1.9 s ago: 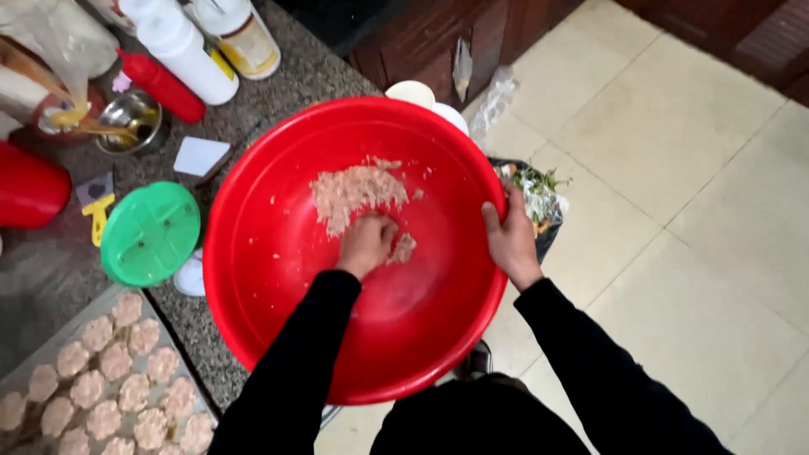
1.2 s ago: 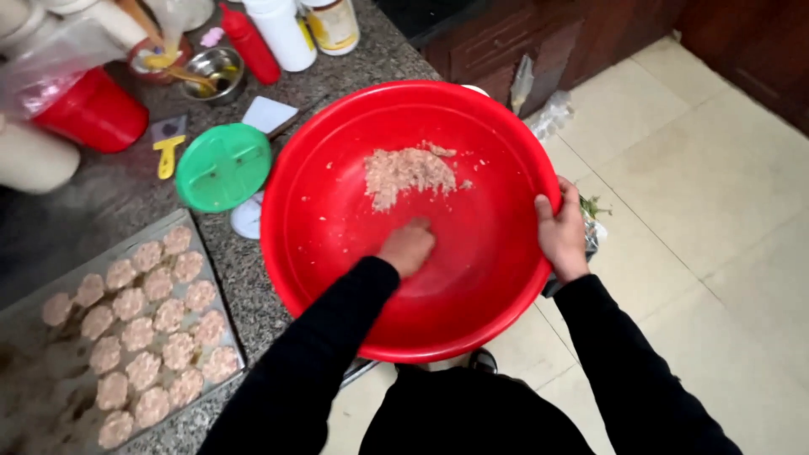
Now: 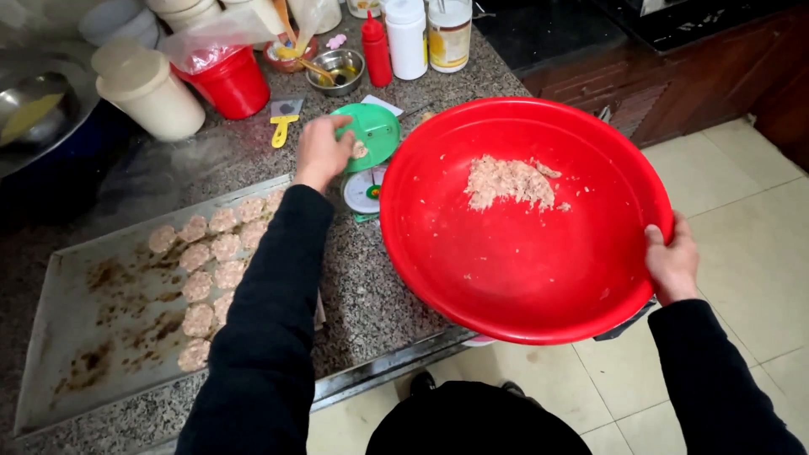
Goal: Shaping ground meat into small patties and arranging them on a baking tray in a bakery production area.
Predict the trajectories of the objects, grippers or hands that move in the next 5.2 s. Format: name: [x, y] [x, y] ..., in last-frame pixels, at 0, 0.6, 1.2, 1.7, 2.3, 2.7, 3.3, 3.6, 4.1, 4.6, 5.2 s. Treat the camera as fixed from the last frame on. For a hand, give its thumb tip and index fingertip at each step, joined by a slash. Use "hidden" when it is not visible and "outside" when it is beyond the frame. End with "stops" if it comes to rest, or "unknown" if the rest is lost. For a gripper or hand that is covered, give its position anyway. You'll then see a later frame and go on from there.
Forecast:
large red plastic basin: [526, 220] [511, 227] [517, 231] [525, 230] [529, 222] [530, 219] [523, 226] [518, 224] [540, 220] [555, 217] [555, 217]
small portion of ground meat: [358, 149] [354, 152] [354, 152] [354, 152] [354, 152] [354, 152] [355, 154] [355, 155] [295, 299] [241, 328] [195, 355]
left hand: [351, 134]/[349, 120] [508, 179]/[503, 189] [548, 248]/[549, 247] [336, 128]/[342, 123] [339, 161]/[353, 147] [325, 140]/[336, 125] [366, 161]/[358, 157] [356, 156]/[355, 152] [267, 276]/[283, 286] [227, 311]/[238, 298] [176, 310]/[193, 349]

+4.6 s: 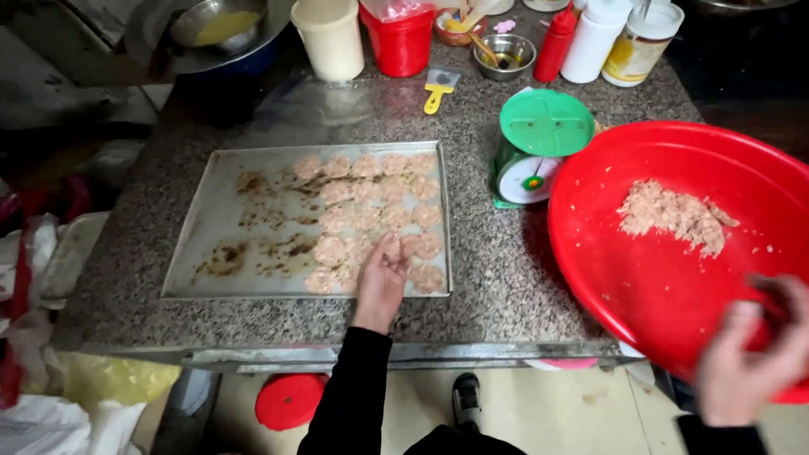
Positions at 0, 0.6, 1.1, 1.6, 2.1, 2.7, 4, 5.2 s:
small portion of ground meat: [393, 259] [372, 268] [287, 217] [294, 187] [291, 190] [291, 195] [280, 194] hidden
left hand: [386, 240]/[391, 232] [359, 222]/[368, 262] [279, 196]/[290, 210] [290, 169]/[299, 176] [290, 163]/[294, 187] [283, 171]/[290, 189] [275, 171]/[281, 187] [311, 193]/[312, 175]
right hand: [750, 304]/[781, 280] [513, 335]/[513, 322] [453, 231]/[466, 228] [450, 234]/[460, 226] [453, 238]/[457, 233] [453, 236]/[457, 231] [453, 237]/[457, 233] [459, 241]/[462, 236]

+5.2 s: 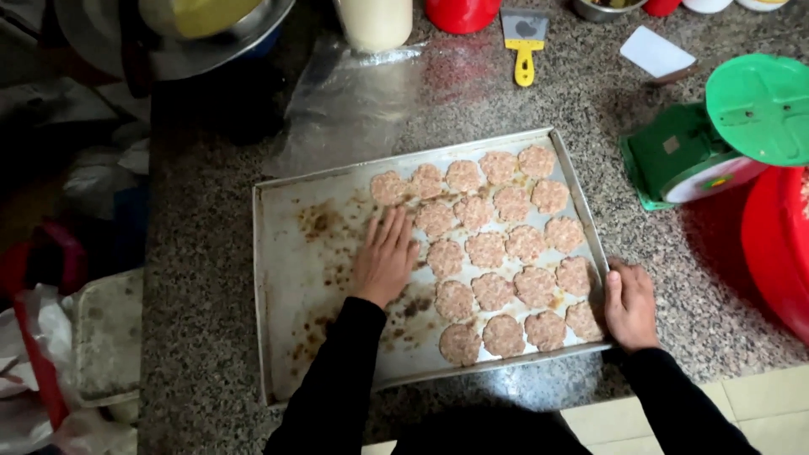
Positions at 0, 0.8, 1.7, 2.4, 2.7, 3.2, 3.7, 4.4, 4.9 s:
left hand: [420, 246]/[410, 217] [424, 247]/[412, 215] [426, 249]/[412, 223] [405, 242]/[392, 215] [387, 225]/[380, 197] [409, 258]/[406, 225] [404, 242]/[400, 214] [387, 226]/[377, 208] [414, 263]/[409, 229]

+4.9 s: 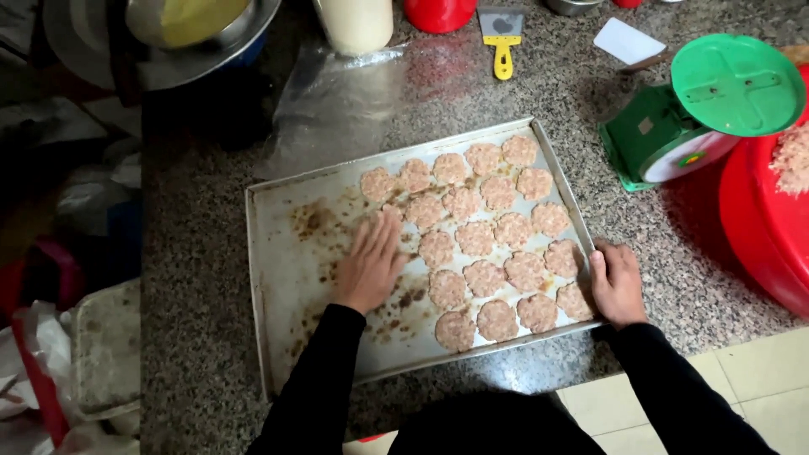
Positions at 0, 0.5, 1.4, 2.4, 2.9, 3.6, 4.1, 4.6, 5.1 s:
large red plastic basin: [774, 209] [774, 209] [774, 209] [774, 209] [738, 227] [762, 232] [781, 226] [790, 223] [796, 221]
left hand: [406, 255]/[400, 223] [393, 223]/[395, 202] [399, 236]/[389, 211] outside outside outside outside outside outside
right hand: [596, 252]/[594, 243] [593, 252]/[592, 241] [594, 251]/[593, 247] outside outside outside outside outside outside

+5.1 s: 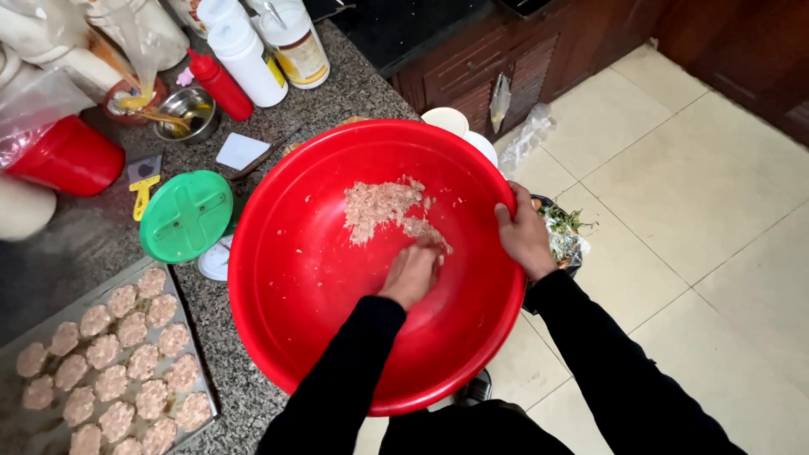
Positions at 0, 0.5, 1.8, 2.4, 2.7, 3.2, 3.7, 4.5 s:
small portion of ground meat: [432, 243] hidden [427, 256] [410, 276] [332, 263] [162, 234] [178, 245] [178, 245]
left hand: [439, 261]/[443, 262] [446, 279]/[450, 281] [433, 269]/[436, 256] [418, 277]/[419, 271] [418, 294]/[419, 291] [183, 233]/[173, 227] [169, 221]/[162, 212] [351, 260]/[358, 249]
right hand: [496, 205]/[503, 183] [496, 206]/[505, 185] [493, 208]/[503, 187] [497, 211]/[506, 190] [502, 211]/[511, 191] [473, 240]/[496, 213] [355, 296]/[366, 269] [463, 261]/[467, 238]

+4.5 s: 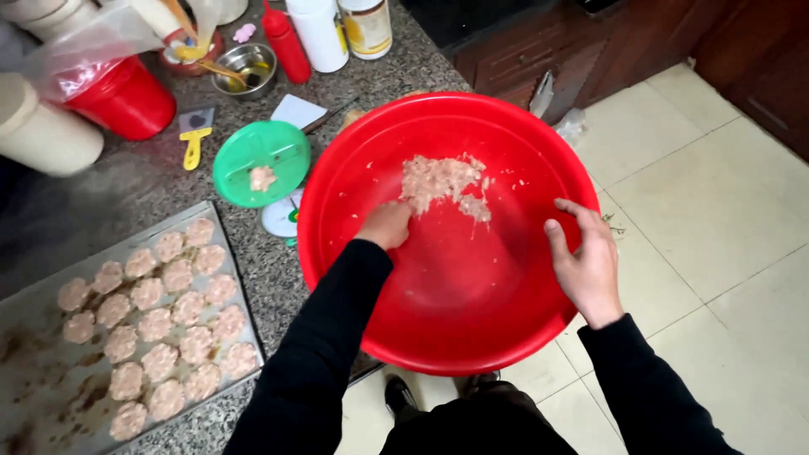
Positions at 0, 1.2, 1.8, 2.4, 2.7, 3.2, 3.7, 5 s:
small portion of ground meat: [262, 178] [262, 178] [262, 178] [262, 178] [262, 178] [245, 181] [228, 184] [110, 395]
left hand: [406, 225]/[412, 216] [280, 194]/[270, 168] [229, 160]/[242, 143] [237, 183]/[247, 147] [189, 166]/[202, 147] [268, 171]/[275, 158] [248, 180]/[228, 154] [95, 378]/[115, 376]
right hand: [552, 223]/[557, 202] [477, 218]/[478, 203] [457, 235]/[459, 219] [448, 244]/[452, 231] [437, 245]/[438, 230] [439, 250]/[439, 234] [428, 248]/[431, 233] [261, 321]/[280, 308]

